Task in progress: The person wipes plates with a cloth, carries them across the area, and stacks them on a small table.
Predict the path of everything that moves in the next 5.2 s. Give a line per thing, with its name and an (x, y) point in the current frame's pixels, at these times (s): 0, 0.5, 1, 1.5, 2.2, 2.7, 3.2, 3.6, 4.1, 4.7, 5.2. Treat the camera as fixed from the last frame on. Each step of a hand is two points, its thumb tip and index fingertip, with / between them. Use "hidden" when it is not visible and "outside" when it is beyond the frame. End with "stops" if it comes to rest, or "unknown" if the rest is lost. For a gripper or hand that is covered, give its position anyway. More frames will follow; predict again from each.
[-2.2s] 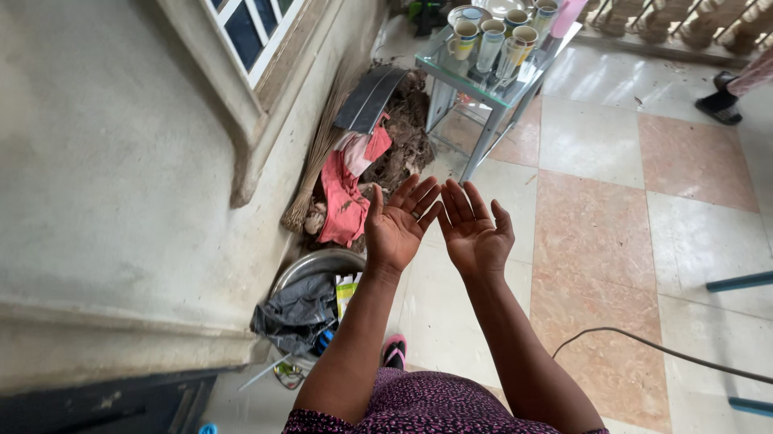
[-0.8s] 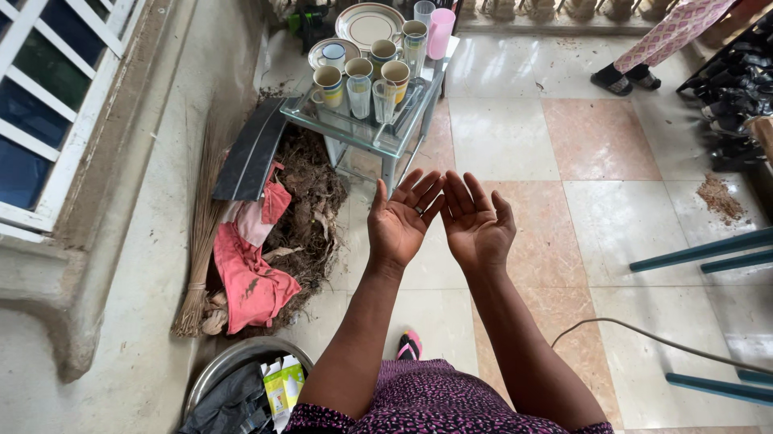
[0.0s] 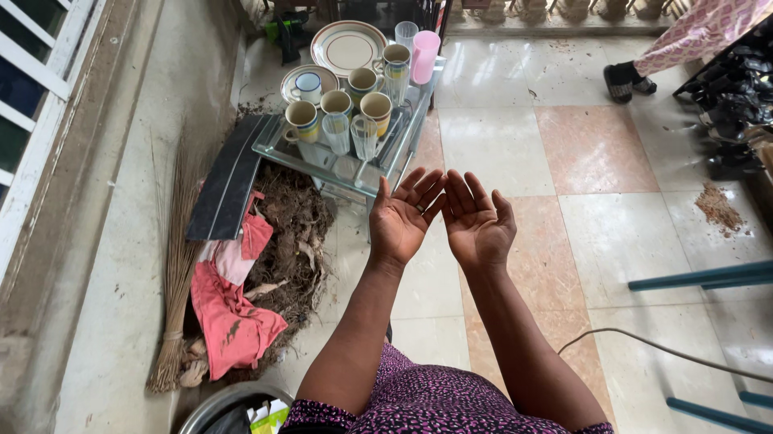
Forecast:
left hand: (379, 177)/(423, 169) (362, 81)/(400, 77) (363, 46)/(397, 37) outside outside outside outside outside outside outside outside
right hand: (497, 192)/(469, 174) (465, 96)/(442, 84) (458, 49)/(434, 41) outside outside outside outside outside outside outside outside

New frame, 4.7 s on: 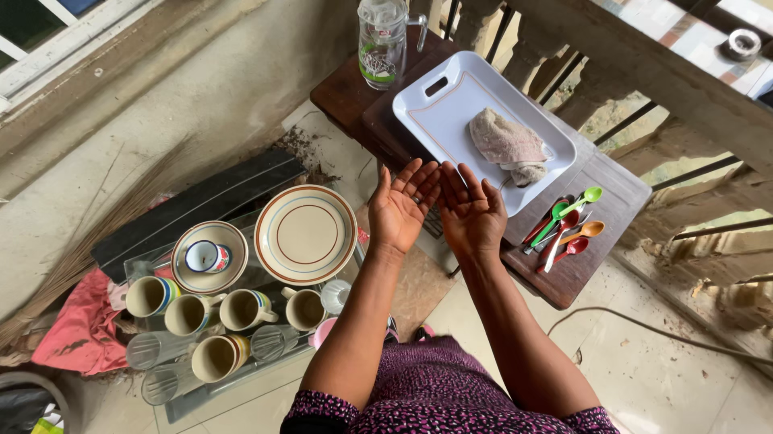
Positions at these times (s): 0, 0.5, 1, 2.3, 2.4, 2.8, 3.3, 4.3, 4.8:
beige wiping cloth: (507, 146) (507, 146) (507, 146) (367, 193) (356, 202) (344, 215) (351, 220) (377, 150) (453, 108)
large cream plate with brown and blue rings: (306, 235) (306, 235) (306, 235) (306, 235) (306, 235) (310, 234) (315, 236) (329, 175) (414, 141)
left hand: (381, 169)/(420, 161) (425, 147)/(454, 142) (468, 132)/(483, 132) (360, 198)/(349, 194) (340, 209)/(328, 209) (287, 245)/(277, 248) (278, 256)/(264, 261) (281, 195)/(275, 201) (363, 157)/(364, 149)
right hand: (486, 182)/(460, 166) (509, 150)/(488, 140) (518, 131)/(519, 117) (372, 197)/(366, 181) (359, 206)/(354, 192) (341, 223)/(343, 208) (348, 224)/(358, 206) (384, 153)/(381, 135) (455, 127)/(487, 75)

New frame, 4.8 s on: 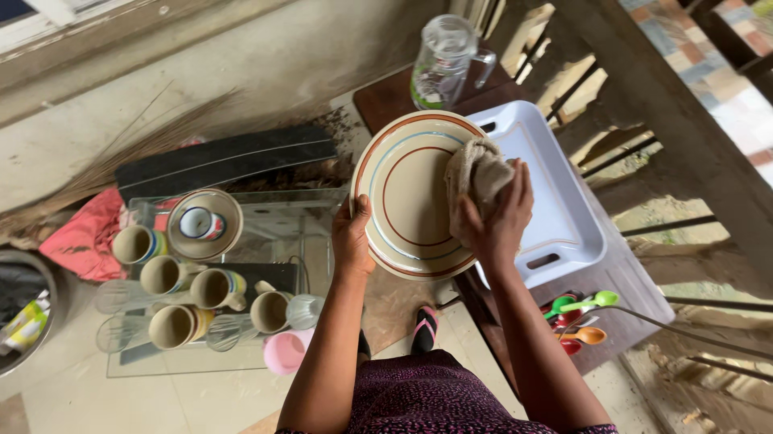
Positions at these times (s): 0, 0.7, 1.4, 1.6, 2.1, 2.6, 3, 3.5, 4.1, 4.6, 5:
beige wiping cloth: (476, 175) (647, 180) (643, 293) (660, 313) outside (705, 355) outside (685, 264) (766, 242) (770, 233) (633, 269)
large cream plate with brown and blue rings: (423, 195) (575, 229) (656, 241) (663, 256) (734, 341) (752, 354) (726, 331) (704, 300) (676, 268) (679, 277) (662, 223)
left hand: (362, 199)/(368, 189) (521, 200)/(519, 206) (607, 177)/(612, 191) (635, 185)/(637, 199) (740, 260)/(738, 277) (731, 270)/(720, 287) (704, 256)/(705, 272) (663, 219)/(675, 237) (649, 205)/(651, 215) (642, 222)/(642, 223) (604, 187)/(606, 183)
right hand: (467, 201)/(518, 163) (610, 213)/(651, 177) (605, 302)/(599, 293) (671, 319)/(655, 300) outside (674, 380)/(707, 355) outside (652, 296)/(682, 271) (708, 281)/(767, 256) (709, 248)/(763, 220) (610, 295)/(627, 269)

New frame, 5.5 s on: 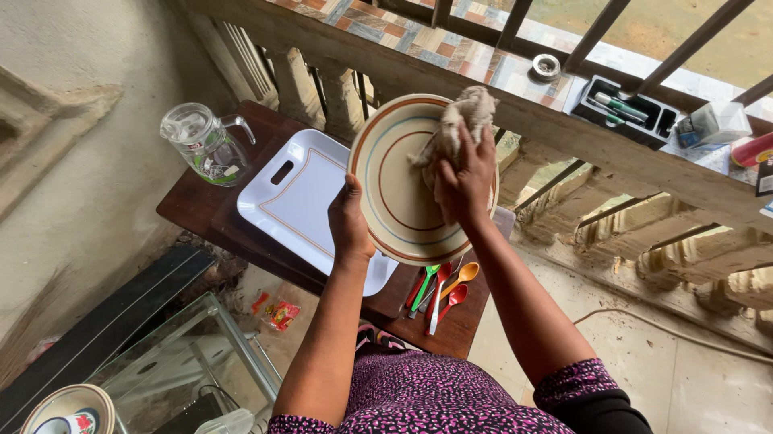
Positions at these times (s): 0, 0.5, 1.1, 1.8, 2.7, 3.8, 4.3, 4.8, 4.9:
beige wiping cloth: (461, 128) (390, 240) (373, 204) (428, 224) (427, 183) (318, 156) (387, 213) (296, 256) (299, 239)
large cream plate with brown and blue rings: (422, 180) (394, 179) (391, 179) (366, 183) (348, 200) (362, 218) (331, 206) (330, 198) (323, 200)
left hand: (349, 176)/(367, 169) (322, 180)/(339, 176) (331, 183)/(346, 180) (308, 197)/(321, 186) (253, 177)/(324, 181) (309, 226)/(330, 201) (281, 229)/(298, 200) (329, 239)/(310, 219) (292, 237)/(299, 217)
right hand: (446, 159)/(466, 120) (405, 277)/(388, 254) (372, 246)/(366, 216) (419, 214)/(426, 203) (417, 208)/(433, 190) (330, 173)/(330, 152) (390, 223)/(394, 200) (314, 273)/(301, 241) (312, 252)/(308, 219)

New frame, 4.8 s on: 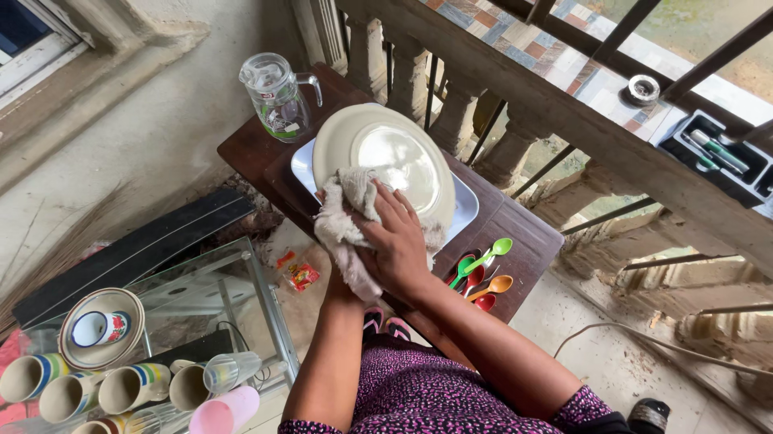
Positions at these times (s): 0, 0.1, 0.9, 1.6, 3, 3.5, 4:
beige wiping cloth: (347, 223) (352, 206) (383, 228) (471, 201) (364, 212) (418, 196) (437, 211)
large cream plate with brown and blue rings: (385, 175) (378, 175) (361, 171) (393, 184) (383, 191) (307, 186) (304, 217)
left hand: (374, 215)/(362, 191) (341, 205)/(352, 187) (300, 197)/(327, 173) (332, 199)/(333, 194) (320, 211)/(345, 200) (252, 227)/(272, 199) (228, 282)/(249, 245)
right hand: (356, 244)/(353, 210) (358, 223)/(362, 190) (388, 244)/(389, 217) (468, 189)/(455, 182) (358, 254)/(343, 223) (419, 227)/(410, 204) (387, 190)/(366, 188)

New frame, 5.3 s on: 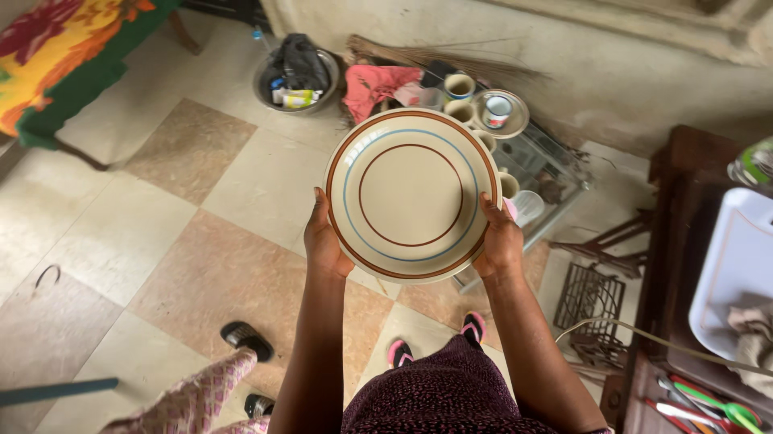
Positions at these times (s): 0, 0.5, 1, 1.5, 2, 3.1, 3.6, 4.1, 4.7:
large cream plate with brown and blue rings: (412, 195) (320, 181) (252, 122) (222, 89) (166, 58) outside outside outside outside
left hand: (315, 193)/(344, 182) (220, 200)/(252, 180) (161, 148)/(188, 131) (140, 116)/(164, 107) (82, 76)/(111, 71) outside/(22, 6) outside outside outside
right hand: (488, 195)/(479, 181) (388, 161)/(380, 154) (313, 99)/(308, 97) (275, 62)/(270, 60) (218, 34)/(216, 38) outside outside outside outside

